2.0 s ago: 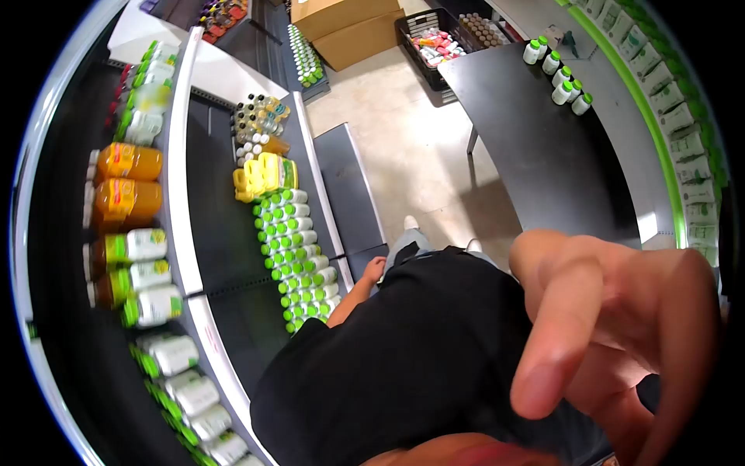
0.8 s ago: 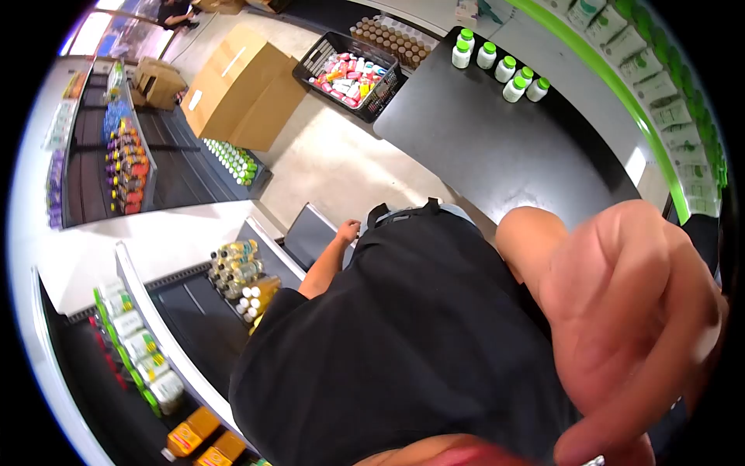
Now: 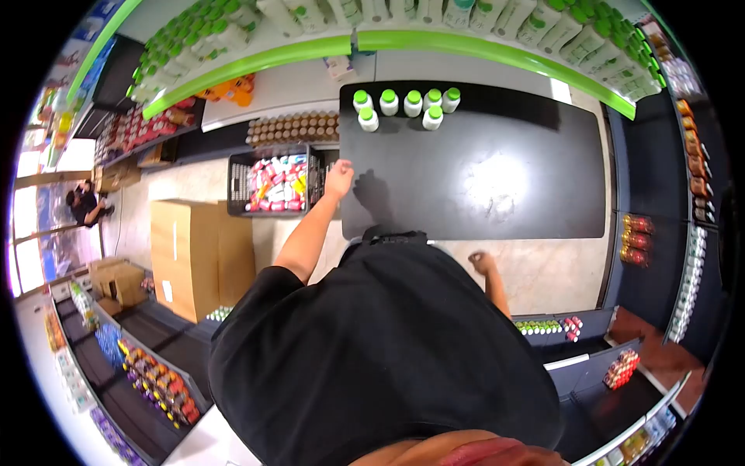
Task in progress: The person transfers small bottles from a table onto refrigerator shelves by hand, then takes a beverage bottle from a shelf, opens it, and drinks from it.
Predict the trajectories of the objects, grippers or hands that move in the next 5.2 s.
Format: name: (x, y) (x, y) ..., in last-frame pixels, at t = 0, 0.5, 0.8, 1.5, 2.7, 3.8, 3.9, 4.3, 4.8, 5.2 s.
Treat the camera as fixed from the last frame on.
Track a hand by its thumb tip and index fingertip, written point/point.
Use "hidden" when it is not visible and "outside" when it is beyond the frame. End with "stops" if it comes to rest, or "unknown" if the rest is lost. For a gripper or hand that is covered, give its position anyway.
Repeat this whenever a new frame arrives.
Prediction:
small white bottle with green cap: (368, 119) (373, 119) (392, 161) (432, 242) (458, 361) (464, 359) (463, 354) (479, 339) (539, 333) (556, 376)
left hand: (352, 171)/(349, 164) (382, 122)/(370, 108) (395, 170)/(396, 152) (424, 250)/(436, 240) (467, 359)/(466, 361) (472, 361)/(472, 364) (473, 357)/(472, 359) (485, 337)/(485, 339) (545, 331)/(549, 330) (563, 377)/(566, 373)
right hand: (469, 257)/(472, 256) (442, 276)/(441, 277) (400, 227)/(406, 218) (434, 254)/(446, 246) (468, 378)/(466, 374) (467, 373)/(465, 371) (467, 367)/(465, 364) (488, 359)/(485, 355) (549, 345)/(547, 348) (566, 380)/(564, 385)

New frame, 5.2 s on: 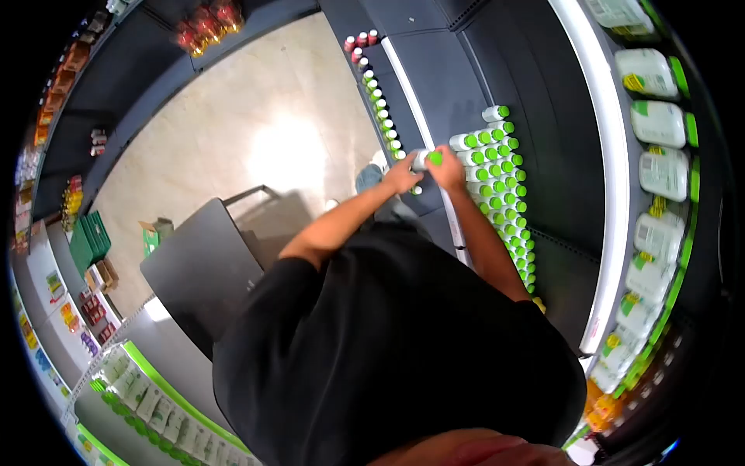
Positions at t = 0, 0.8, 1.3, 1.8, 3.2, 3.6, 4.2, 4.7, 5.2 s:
small white bottle with green cap: (427, 160) (489, 125) (480, 125) stops
left hand: (423, 176)/(417, 152) (472, 117)/(475, 114) (287, 121)/(284, 123) (351, 107)/(349, 110) (410, 321)/(407, 317) (394, 356)/(393, 351) (323, 407)/(320, 405) (274, 416)/(267, 418) (285, 423)/(276, 421)
right hand: (427, 160)/(437, 151) (487, 112)/(498, 112) (474, 100)/(474, 100) (422, 218)/(423, 218) (307, 334)/(305, 331) (316, 359)/(318, 353) (301, 361)/(306, 357) (370, 329)/(374, 325) (362, 352)/(365, 349)

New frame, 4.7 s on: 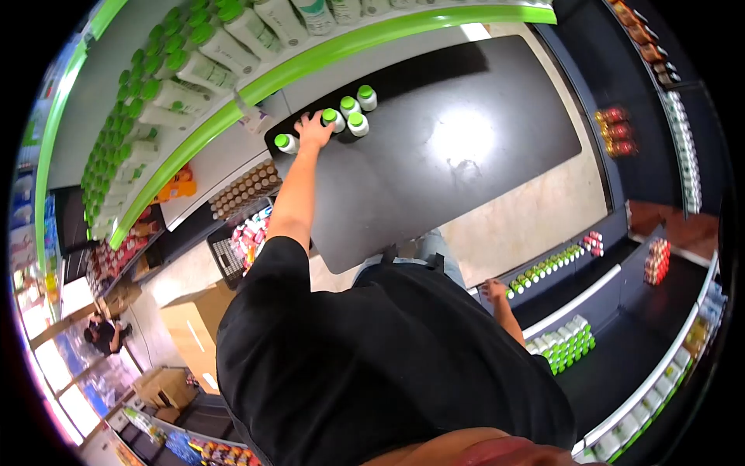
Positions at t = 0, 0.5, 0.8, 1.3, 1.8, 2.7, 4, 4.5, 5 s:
small white bottle with green cap: (307, 123) (313, 133) (326, 163) (377, 235) (404, 247) (513, 263) (601, 305) (590, 329) (589, 329)
left hand: (334, 125)/(323, 110) (313, 139)/(315, 124) (330, 173)/(324, 161) (384, 246)/(376, 230) (403, 265)/(407, 247) (524, 274)/(529, 267) (607, 303)/(608, 298) (597, 330)/(598, 331) (597, 283)/(595, 283)
right hand: (486, 278)/(484, 280) (456, 271)/(455, 273) (461, 246)/(461, 248) (369, 246)/(368, 231) (407, 259)/(412, 247) (528, 284)/(530, 276) (616, 309)/(617, 312) (598, 331)/(597, 334) (599, 329)/(598, 335)

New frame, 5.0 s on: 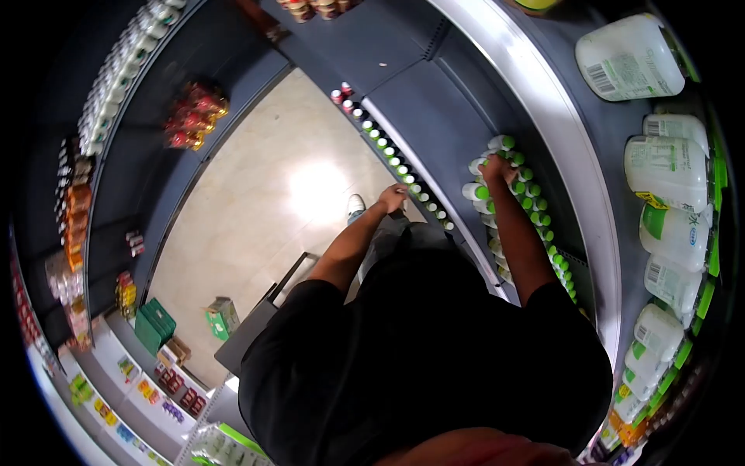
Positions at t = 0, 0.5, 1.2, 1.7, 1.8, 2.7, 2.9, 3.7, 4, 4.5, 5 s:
left hand: (406, 195)/(408, 190) (303, 275)/(305, 274) (270, 274)/(269, 268) (329, 317)/(332, 315) (337, 310)/(338, 307) (414, 330)/(411, 326) (417, 334)/(416, 328) (435, 395)/(434, 392) (421, 422)/(419, 421) (382, 456)/(383, 459) (366, 454)/(366, 455)
right hand: (481, 167)/(492, 159) (461, 189)/(468, 177) (363, 210)/(369, 212) (221, 185)/(225, 183) (208, 203)/(211, 201) (323, 325)/(324, 320) (333, 344)/(333, 342) (370, 410)/(370, 409) (360, 405)/(360, 404) (393, 375)/(394, 371) (407, 383)/(410, 379)

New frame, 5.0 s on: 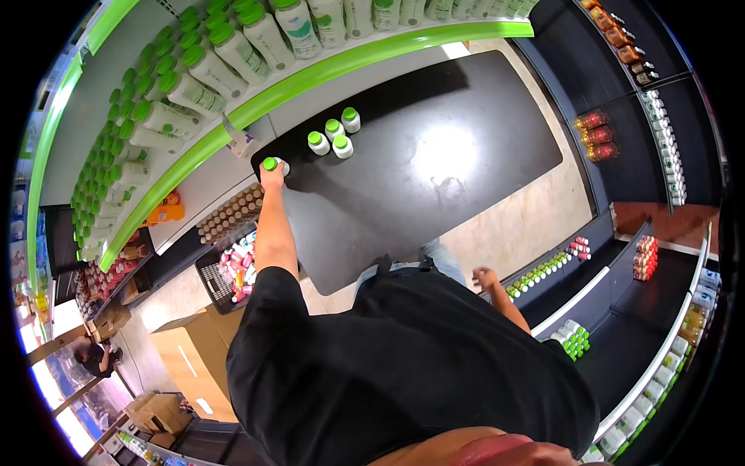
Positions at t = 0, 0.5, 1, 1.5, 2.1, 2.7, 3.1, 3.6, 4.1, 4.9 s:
small white bottle with green cap: (275, 167) (360, 219) (404, 238) (468, 243) (537, 259) (562, 275) (584, 297) (591, 320) (584, 323) hidden
left hand: (283, 161)/(269, 159) (374, 223)/(361, 210) (401, 248)/(402, 232) (475, 254)/(471, 240) (537, 259)/(541, 253) (575, 264)/(573, 264) (589, 294)/(590, 296) (591, 318)/(592, 316) (589, 264)/(586, 263) (561, 223)/(554, 225)
right hand: (473, 269)/(472, 272) (412, 220)/(410, 208) (413, 245)/(420, 232) (480, 248)/(481, 243) (551, 266)/(548, 266) (572, 280)/(569, 286) (593, 296)/(591, 303) (598, 318)/(597, 324) (591, 321)/(591, 329) (601, 241)/(600, 242)

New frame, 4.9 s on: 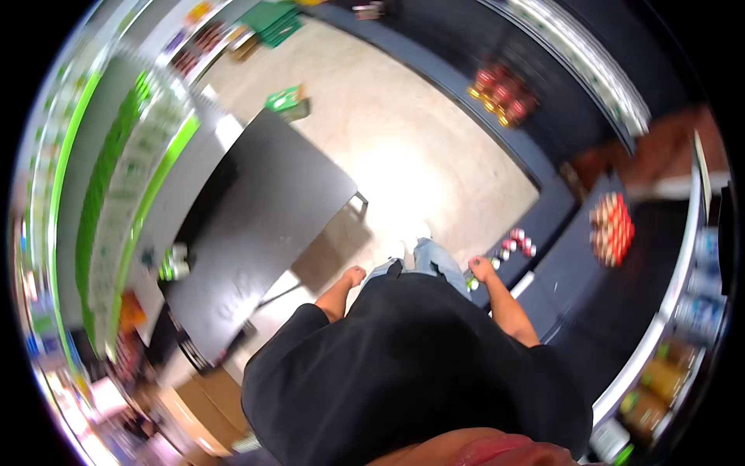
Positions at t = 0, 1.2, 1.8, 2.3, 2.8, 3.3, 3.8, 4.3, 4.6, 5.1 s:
small white bottle with green cap: (168, 273) (168, 273) (168, 273) (168, 273) (168, 273) (168, 272) (174, 277) (189, 304) (211, 323) (235, 325)
left hand: (366, 271)/(364, 274) (381, 368)/(384, 366) (318, 358)/(321, 355) (261, 344)/(264, 344) (189, 311)/(187, 307) (170, 279)/(162, 272) (177, 283)/(170, 279) (190, 307)/(186, 301) (217, 322)/(215, 314) (238, 332)/(238, 321)
right hand: (467, 262)/(470, 263) (359, 307)/(358, 304) (295, 306)/(296, 304) (254, 284)/(257, 284) (269, 302)/(272, 300) (299, 350)/(302, 350) (272, 324)/(274, 322) (239, 315)/(242, 310) (201, 333)/(198, 323) (228, 333)/(235, 326)

